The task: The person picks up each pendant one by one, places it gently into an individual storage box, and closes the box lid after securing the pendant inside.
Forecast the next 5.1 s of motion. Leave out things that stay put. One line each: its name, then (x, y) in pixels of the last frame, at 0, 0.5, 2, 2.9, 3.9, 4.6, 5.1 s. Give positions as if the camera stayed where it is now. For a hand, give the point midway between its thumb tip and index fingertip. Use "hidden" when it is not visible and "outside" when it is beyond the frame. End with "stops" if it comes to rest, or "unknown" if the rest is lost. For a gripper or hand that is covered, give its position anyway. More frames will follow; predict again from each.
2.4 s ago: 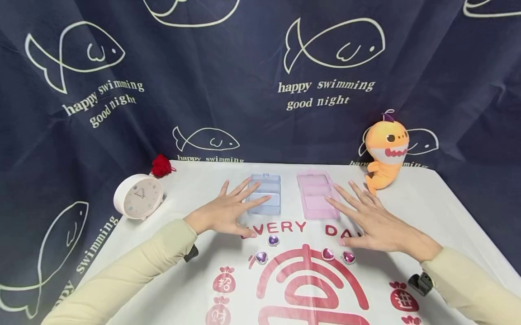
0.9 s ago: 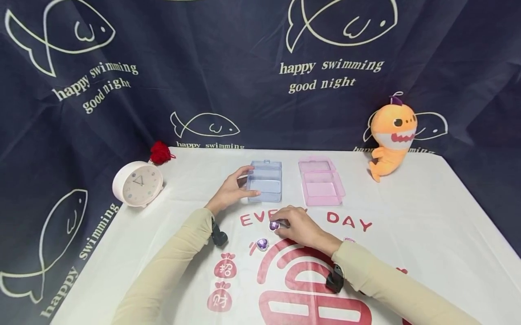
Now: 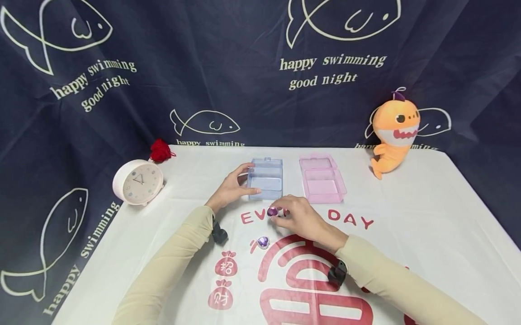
purple heart pendant: (273, 212) (266, 184) (256, 181) stops
purple heart pendant: (263, 242) (263, 242) (263, 242) (263, 242) (263, 242) (263, 228) (268, 187)
right hand: (276, 215) (270, 187) (261, 186) (267, 192) (265, 245) (265, 232) (272, 190)

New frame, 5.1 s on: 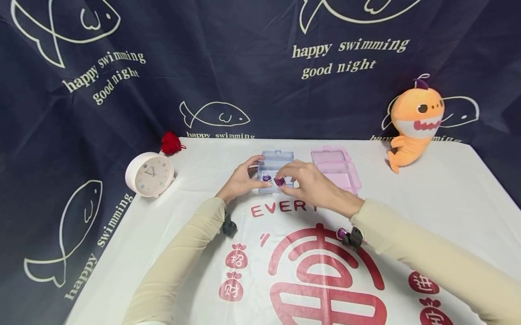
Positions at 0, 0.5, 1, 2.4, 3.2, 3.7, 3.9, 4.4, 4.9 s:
purple heart pendant: (279, 181) (276, 167) (280, 175) stops
left hand: (272, 171) (272, 171) (272, 172) (274, 171) (274, 168) (339, 167) (348, 172) (337, 174) (336, 175)
right hand: (283, 185) (279, 170) (283, 178) (292, 179) (349, 221) (358, 232) (355, 233) (352, 235) (351, 235)

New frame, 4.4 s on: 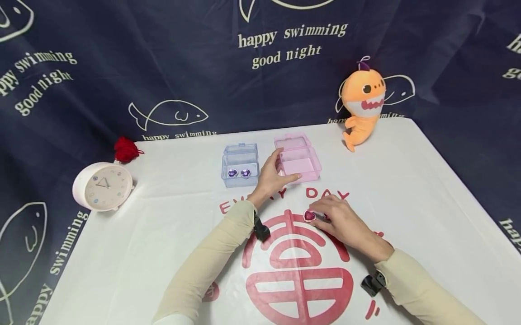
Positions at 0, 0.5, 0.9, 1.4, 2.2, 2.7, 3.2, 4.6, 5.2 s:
pink heart pendant: (309, 216) (309, 215) (311, 208) (312, 191) (300, 158) (290, 163) (286, 167) stops
right hand: (315, 218) (313, 218) (316, 211) (318, 194) (306, 159) (297, 164) (294, 167) (333, 218) (332, 220)

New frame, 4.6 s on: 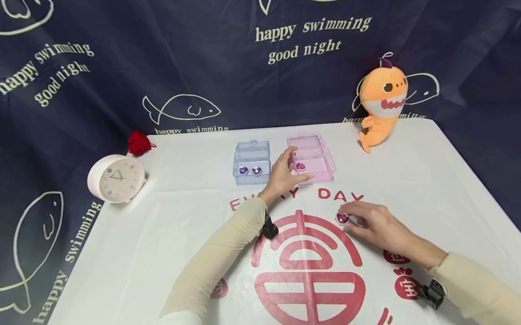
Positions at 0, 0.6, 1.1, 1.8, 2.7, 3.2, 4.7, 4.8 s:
pink heart pendant: (343, 218) (343, 219) (342, 213) (336, 179) (315, 159) (313, 165) stops
right hand: (347, 221) (346, 223) (345, 218) (340, 184) (319, 162) (319, 169) (330, 133) (331, 129)

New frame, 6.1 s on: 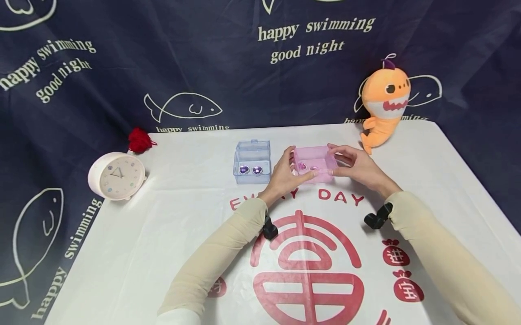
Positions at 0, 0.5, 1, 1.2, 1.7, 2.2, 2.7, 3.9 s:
left hand: (310, 159) (309, 158) (312, 151) (301, 140) (245, 154) (247, 162) stops
right hand: (334, 162) (333, 161) (339, 149) (336, 135) (284, 132) (270, 141) (272, 129) (263, 149)

